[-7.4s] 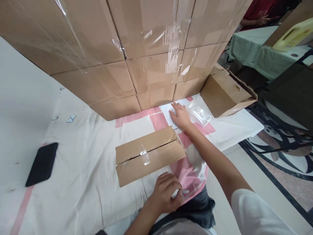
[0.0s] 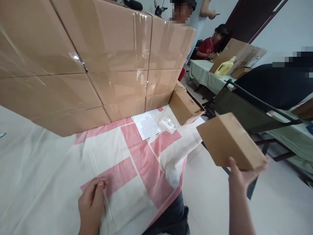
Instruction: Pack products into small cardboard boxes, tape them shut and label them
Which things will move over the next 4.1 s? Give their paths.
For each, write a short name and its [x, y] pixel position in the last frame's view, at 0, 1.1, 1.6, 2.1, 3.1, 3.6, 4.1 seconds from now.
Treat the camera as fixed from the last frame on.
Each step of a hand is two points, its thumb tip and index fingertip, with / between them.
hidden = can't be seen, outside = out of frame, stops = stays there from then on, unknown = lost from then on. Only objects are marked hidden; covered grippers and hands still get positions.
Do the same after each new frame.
small cardboard box with tape marks: hidden hidden hidden outside [78, 184] [118, 158] [90, 197]
yellow snack box: hidden outside outside outside outside [66, 232] [73, 182]
left hand: [101, 182]/[104, 182] [53, 199]/[62, 195] unknown

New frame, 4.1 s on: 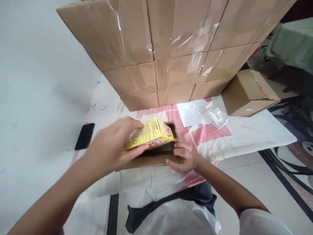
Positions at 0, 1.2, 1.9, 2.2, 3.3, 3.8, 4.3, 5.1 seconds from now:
small cardboard box with tape marks: [149, 151] [146, 134] [143, 133] [140, 135] hidden hidden [143, 131] [140, 134]
left hand: [146, 145]/[140, 132] [129, 141]/[134, 137] [126, 143]/[106, 128] [133, 154]/[134, 138] unknown
right hand: [168, 155]/[170, 158] [170, 146]/[167, 141] [164, 139]/[167, 113] [160, 135]/[155, 131] [223, 119]/[231, 123] [223, 124]/[233, 130] [195, 141]/[193, 143] [147, 136]/[144, 125]

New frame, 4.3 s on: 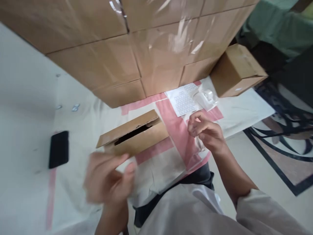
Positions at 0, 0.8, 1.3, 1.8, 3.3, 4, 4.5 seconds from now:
white label sheet: [182, 101] [182, 101] [182, 101] [182, 101] [182, 101] [180, 100] [173, 111]
left hand: [129, 165]/[134, 154] [101, 147]/[102, 154] [115, 141]/[106, 130] [113, 139]/[112, 135] [116, 140]/[109, 128] [85, 161]/[72, 155] [185, 155]/[186, 153]
right hand: [196, 135]/[195, 137] [139, 137]/[133, 124] [140, 150]/[134, 143] [128, 224]/[137, 211] [144, 148]/[135, 137] [183, 109]/[189, 102] [191, 119]/[194, 108]

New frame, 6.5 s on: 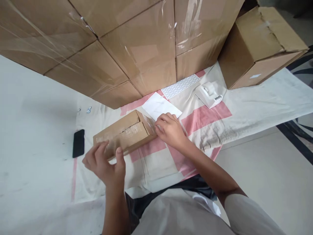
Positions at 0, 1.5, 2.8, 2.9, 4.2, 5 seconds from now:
small cardboard box with tape marks: [125, 135] [152, 139] hidden hidden hidden hidden
small plain cardboard box: hidden hidden hidden hidden [67, 72] [116, 138]
blue snack packet: hidden hidden hidden hidden [80, 95] [123, 178]
left hand: [120, 149]/[112, 143] [146, 134]/[132, 114] [215, 97]/[223, 89] [200, 102]/[209, 88] [81, 93]/[88, 92] [131, 166]/[129, 157]
right hand: [159, 124]/[157, 127] [183, 168]/[187, 150] [250, 90]/[268, 73] [256, 76]/[261, 70] [65, 95]/[72, 90] [133, 159]/[135, 166]

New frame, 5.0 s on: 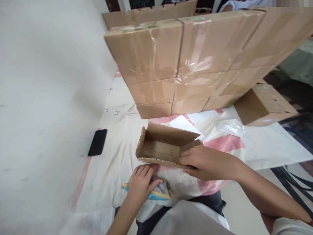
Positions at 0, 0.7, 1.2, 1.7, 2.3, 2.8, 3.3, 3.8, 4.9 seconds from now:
small plain cardboard box: [167, 146] [170, 162] [170, 155] [172, 149] [168, 149] [166, 148] [169, 148] [177, 148] [166, 147]
blue snack packet: [152, 189] [166, 174] [178, 160] hidden hidden hidden hidden hidden hidden
right hand: [186, 167]/[189, 174] [193, 176]/[201, 172] [192, 172]/[193, 164] [197, 149]/[194, 145] [234, 130]/[243, 131] [244, 132]/[247, 136] [241, 135]/[251, 143] [239, 169]/[248, 176] [172, 152]/[168, 138]

